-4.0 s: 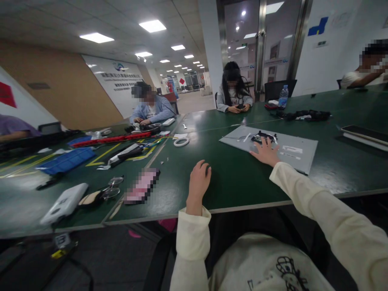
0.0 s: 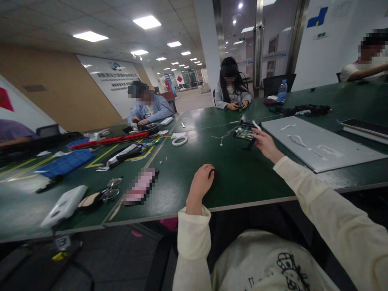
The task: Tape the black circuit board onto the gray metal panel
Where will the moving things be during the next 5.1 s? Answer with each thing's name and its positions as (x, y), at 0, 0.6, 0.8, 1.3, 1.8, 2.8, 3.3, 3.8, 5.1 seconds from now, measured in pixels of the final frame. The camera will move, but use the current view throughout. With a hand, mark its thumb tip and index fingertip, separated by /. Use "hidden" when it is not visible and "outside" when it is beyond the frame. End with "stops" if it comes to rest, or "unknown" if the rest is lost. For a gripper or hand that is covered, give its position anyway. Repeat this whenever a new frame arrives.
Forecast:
black circuit board with wires: (245, 133) (233, 154) (233, 153) (235, 151) (237, 155) stops
white tape strip: (298, 142) (298, 142) (298, 142) (298, 142) (293, 141) (226, 159) (230, 160) (231, 160) (225, 157)
white tape strip: (288, 126) (288, 126) (288, 126) (288, 126) (288, 126) (288, 126) (288, 126) (288, 126) (221, 164)
left hand: (212, 172)/(216, 170) (212, 170)/(217, 168) (213, 170)/(217, 168) (241, 147)/(241, 143) (242, 149)/(238, 149) stops
right hand: (253, 136)/(253, 130) (242, 151)/(243, 142) (243, 150)/(244, 141) (245, 147)/(247, 134) (294, 138)/(302, 137) (231, 161)/(226, 159) (244, 143)/(242, 133) (299, 117)/(289, 121) (228, 164)/(222, 165)

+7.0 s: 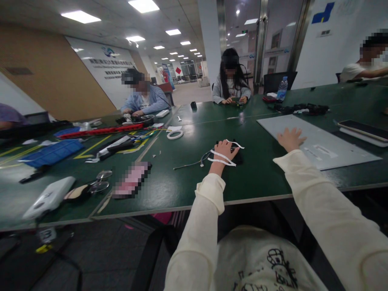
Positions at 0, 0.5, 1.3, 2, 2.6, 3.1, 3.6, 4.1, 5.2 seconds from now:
gray metal panel: (311, 141) (311, 140) (307, 140) (305, 140) (278, 143) (276, 142) (271, 147) (239, 159) (234, 159)
black circuit board with wires: (232, 152) (232, 152) (232, 152) (232, 152) (231, 150) (230, 149) (231, 140) (235, 144) (234, 149)
white tape strip: (222, 156) (222, 156) (217, 156) (215, 155) (215, 155) (214, 154) (213, 151) (217, 152) (220, 155)
white tape strip: (221, 162) (220, 161) (213, 160) (211, 159) (211, 159) (211, 158) (210, 156) (213, 156) (217, 160)
left hand: (238, 148)/(232, 147) (241, 152)/(232, 147) (235, 151)/(224, 138) (233, 155)/(223, 142) (233, 155)/(222, 146) (233, 154)/(223, 146) (232, 146)/(221, 135) (235, 147)/(225, 138) (238, 153)/(227, 145)
right hand: (279, 133)/(286, 131) (277, 136)/(284, 135) (268, 138)/(273, 138) (267, 138)/(273, 136) (249, 148)/(251, 141) (247, 150)/(250, 141) (241, 159)/(243, 147) (242, 188)/(230, 173) (242, 184)/(228, 175)

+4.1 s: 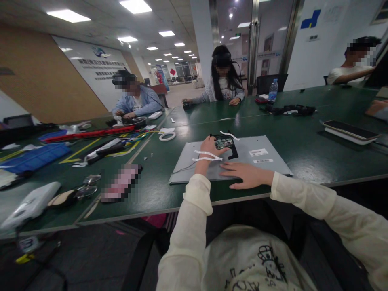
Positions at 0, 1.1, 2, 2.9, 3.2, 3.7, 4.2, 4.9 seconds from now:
black circuit board with wires: (224, 145) (225, 151) (221, 153) stops
white tape strip: (209, 154) (212, 157) (212, 160) (211, 161) stops
white tape strip: (204, 158) (208, 162) (210, 163) (209, 166) stops
right hand: (232, 189)/(220, 174) (232, 185)/(219, 177) (231, 168)/(223, 156) (231, 167)/(224, 152) (231, 166)/(226, 150) (246, 153)/(247, 142) (246, 156)/(246, 150) (246, 157)/(245, 151)

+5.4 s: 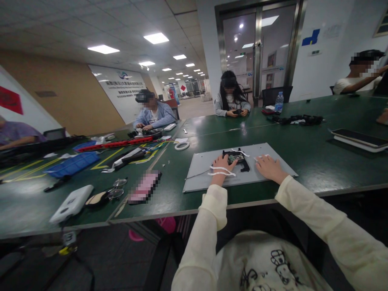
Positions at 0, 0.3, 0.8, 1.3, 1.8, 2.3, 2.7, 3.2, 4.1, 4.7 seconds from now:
white tape strip: (223, 169) (223, 169) (223, 169) (223, 169) (223, 170) (223, 170) (223, 170) (223, 170) (221, 164) (237, 153)
left hand: (237, 161)/(228, 156) (237, 161)/(228, 156) (236, 161)/(228, 156) (236, 161)/(228, 156) (236, 161)/(228, 156) (236, 161)/(228, 156) (235, 161)/(227, 156) (234, 159)/(226, 153) (224, 154)/(223, 149) (230, 154)/(231, 154)
right hand: (258, 164)/(257, 159) (244, 151)/(242, 148) (235, 150)/(234, 151) (236, 151)/(233, 150) (248, 153)/(244, 146) (247, 154)/(244, 150) (248, 156)/(244, 152) (243, 153)/(238, 153) (232, 161)/(232, 167) (244, 154)/(247, 160)

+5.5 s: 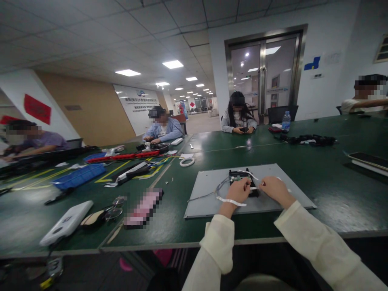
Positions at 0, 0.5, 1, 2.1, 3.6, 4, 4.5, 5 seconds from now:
white tape strip: (231, 201) (231, 201) (231, 201) (230, 201) (229, 199) (230, 198) (232, 162) (225, 182)
left hand: (247, 187)/(251, 186) (248, 190)/(250, 189) (246, 190)/(245, 187) (247, 191)/(244, 188) (239, 179)/(237, 179) (240, 180)/(239, 180) (230, 185)/(229, 182) (220, 193)/(220, 188)
right hand: (261, 184)/(264, 189) (259, 185)/(263, 189) (261, 185)/(262, 183) (260, 184)/(258, 183) (238, 204)/(235, 205) (240, 201)/(234, 203) (239, 164)/(234, 163) (232, 187)/(228, 187)

